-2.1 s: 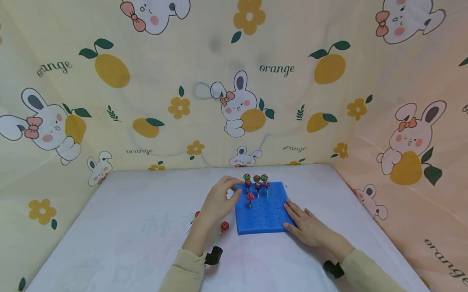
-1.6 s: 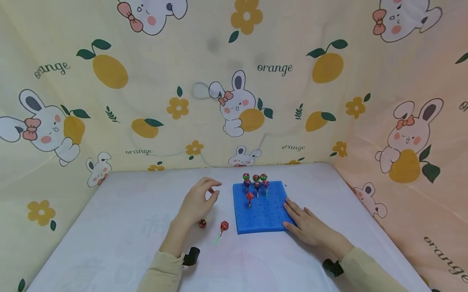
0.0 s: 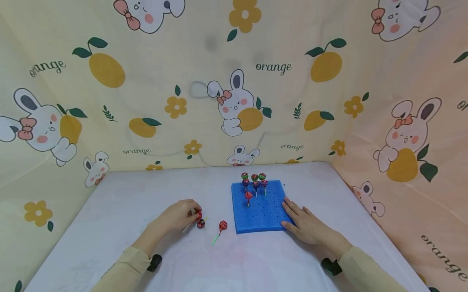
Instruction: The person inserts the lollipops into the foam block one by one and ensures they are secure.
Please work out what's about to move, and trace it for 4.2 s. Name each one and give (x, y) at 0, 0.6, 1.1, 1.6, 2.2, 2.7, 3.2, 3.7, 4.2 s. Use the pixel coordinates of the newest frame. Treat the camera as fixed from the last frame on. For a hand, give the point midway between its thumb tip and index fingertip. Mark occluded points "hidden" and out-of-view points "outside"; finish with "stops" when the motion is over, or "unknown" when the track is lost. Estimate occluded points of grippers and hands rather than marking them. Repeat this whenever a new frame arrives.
red lollipop with white stick: (198, 214) (199, 214) (198, 213) (198, 209) (202, 200) (212, 194) (226, 188) (241, 186) (253, 186)
left hand: (204, 214) (204, 214) (205, 213) (205, 209) (209, 200) (220, 194) (233, 189) (247, 186) (259, 184)

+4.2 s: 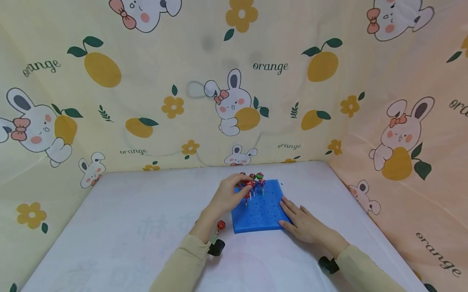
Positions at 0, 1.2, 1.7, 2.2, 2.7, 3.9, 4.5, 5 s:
red lollipop with white stick: (251, 185) (255, 190) (257, 194) stops
left hand: (256, 184) (261, 190) (263, 194) (263, 193) (260, 185) (213, 193) (201, 217) (201, 223)

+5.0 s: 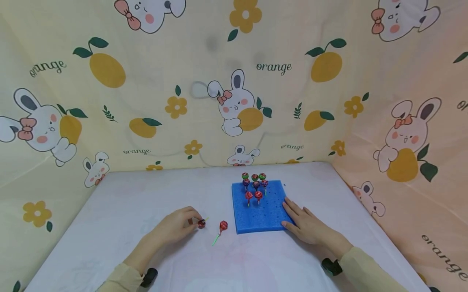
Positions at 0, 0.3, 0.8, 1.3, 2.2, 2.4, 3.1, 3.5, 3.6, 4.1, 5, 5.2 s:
red lollipop with yellow stick: (202, 223) (202, 223) (205, 220) (205, 220) (216, 204) (221, 202) (240, 187) (251, 184) (253, 182) (263, 182) (267, 190) (268, 191)
left hand: (204, 223) (206, 223) (210, 222) (210, 221) (223, 206) (228, 203) (246, 187) (257, 183) (259, 183) (270, 183) (274, 192) (274, 193)

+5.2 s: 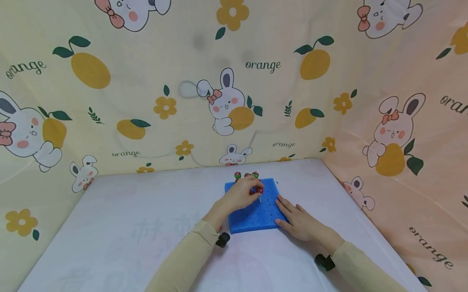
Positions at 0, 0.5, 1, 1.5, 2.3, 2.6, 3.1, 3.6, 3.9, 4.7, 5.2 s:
red lollipop with green stick: (217, 226) (217, 226) (217, 226) (217, 226) (217, 226) (217, 226) (217, 225) (217, 225) (217, 223) (217, 217) (218, 212)
left hand: (266, 191) (267, 194) (267, 193) (260, 188) (232, 202) (227, 215) (224, 226) (224, 226) (225, 223) (224, 218) (226, 213)

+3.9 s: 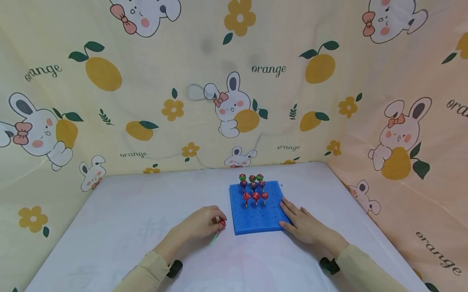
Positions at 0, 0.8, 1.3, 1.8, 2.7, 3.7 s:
red lollipop with green stick: (222, 224) (222, 218) (224, 213) (230, 206) (245, 201) hidden
left hand: (229, 224) (229, 218) (231, 214) (236, 207) (251, 202) unknown

